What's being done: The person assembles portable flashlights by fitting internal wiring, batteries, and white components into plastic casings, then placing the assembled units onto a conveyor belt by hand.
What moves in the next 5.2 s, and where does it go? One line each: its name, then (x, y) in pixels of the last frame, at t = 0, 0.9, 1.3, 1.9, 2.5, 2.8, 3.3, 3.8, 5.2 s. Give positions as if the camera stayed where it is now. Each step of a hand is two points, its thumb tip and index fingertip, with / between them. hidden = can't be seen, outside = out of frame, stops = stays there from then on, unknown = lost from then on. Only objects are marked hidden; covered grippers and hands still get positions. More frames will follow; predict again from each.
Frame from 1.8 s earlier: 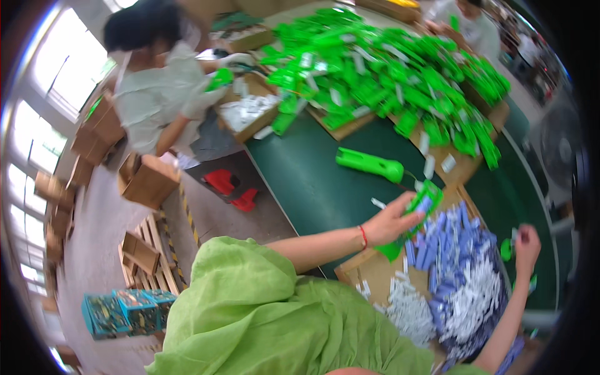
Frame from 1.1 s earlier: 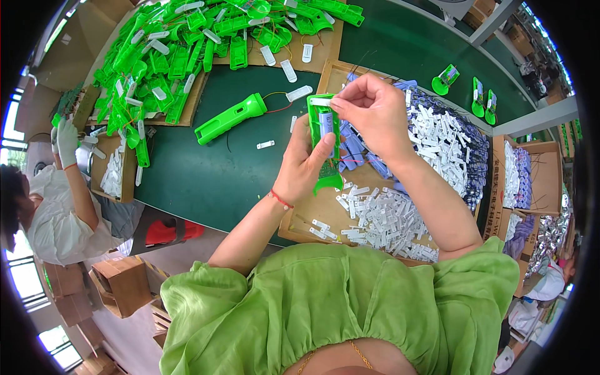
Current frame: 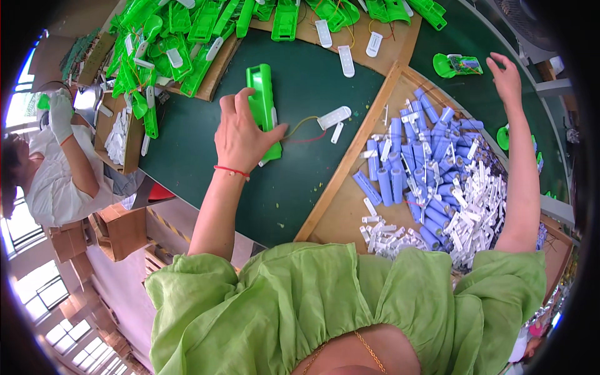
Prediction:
green flashlight casing: (263, 111) (276, 82) (339, 191) (336, 173) (349, 210) (355, 217) (345, 193) (357, 184) (345, 192)
left hand: (280, 124)/(253, 90) (273, 122)/(275, 94) (313, 186)/(346, 173) (341, 188)/(351, 167) (300, 197)/(355, 173) (254, 182)/(349, 194) (263, 140)/(347, 154) (332, 174)/(353, 141) (345, 189)/(345, 149)
right hand: (489, 58)/(493, 54) (376, 241)/(375, 234) (440, 133)/(436, 108) (418, 180)/(426, 156) (377, 147)/(398, 122) (437, 127)/(366, 158) (427, 113)/(380, 118) (389, 167)/(384, 162) (399, 208)/(413, 196)

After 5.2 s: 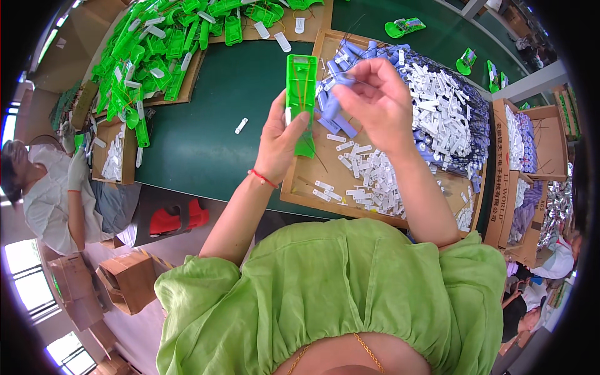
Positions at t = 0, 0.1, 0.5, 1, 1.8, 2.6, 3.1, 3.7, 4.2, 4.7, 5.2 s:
green flashlight casing: (300, 103) (303, 103) (308, 147) (294, 133) (319, 119) (318, 98) (371, 12) (381, 24) stops
green flashlight casing: hidden hidden hidden hidden hidden hidden outside (211, 1) (227, 35) (292, 110) (321, 146)
blue cylindrical battery: (336, 97) (321, 96) (306, 132) (293, 117) (320, 107) (324, 84) (381, 4) (386, 19) stops
small white plastic piece: hidden hidden hidden hidden (365, 91) (324, 55) hidden hidden hidden hidden hidden
left hand: (305, 113)/(296, 89) (313, 116)/(304, 88) (304, 140)/(305, 119) (286, 117)/(297, 115) (328, 122)/(319, 100) (329, 93)/(319, 75) (246, 7)/(251, 11) (202, 0)/outside (215, 44)/(233, 45) (305, 135)/(301, 112) (312, 183)/(302, 158)
right hand: (340, 88)/(351, 82) (321, 87)/(334, 79) (297, 111)/(311, 99) (386, 88)/(386, 89) (364, 101)/(372, 91) (331, 57)/(339, 56) outside (304, 40)/outside (324, 88)/(320, 85) (324, 80)/(323, 66) (333, 84)/(311, 127)

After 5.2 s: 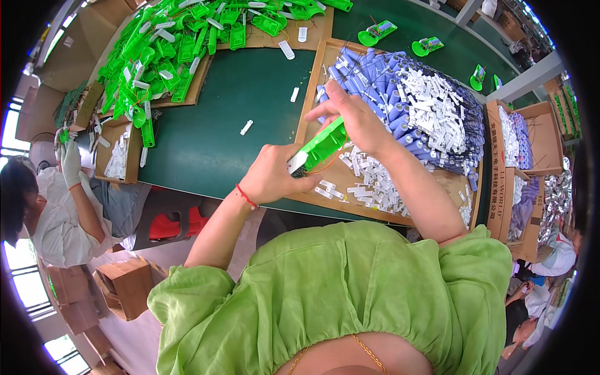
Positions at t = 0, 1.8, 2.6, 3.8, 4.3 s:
green flashlight casing: (322, 145) (305, 122) (267, 135) (304, 128) (296, 126)
blue cylindrical battery: hidden (312, 113) (264, 121) (311, 116) (312, 114)
small white plastic piece: hidden hidden (338, 149) (333, 94) (320, 91)
left hand: (314, 181)/(304, 158) (308, 136)/(305, 112) (264, 118)/(274, 121) (314, 126)/(310, 115) (309, 126)/(307, 119)
right hand: (333, 84)/(312, 127) (307, 114)/(320, 100) (342, 151)/(351, 146) (346, 97)/(347, 89) (331, 97)/(327, 93)

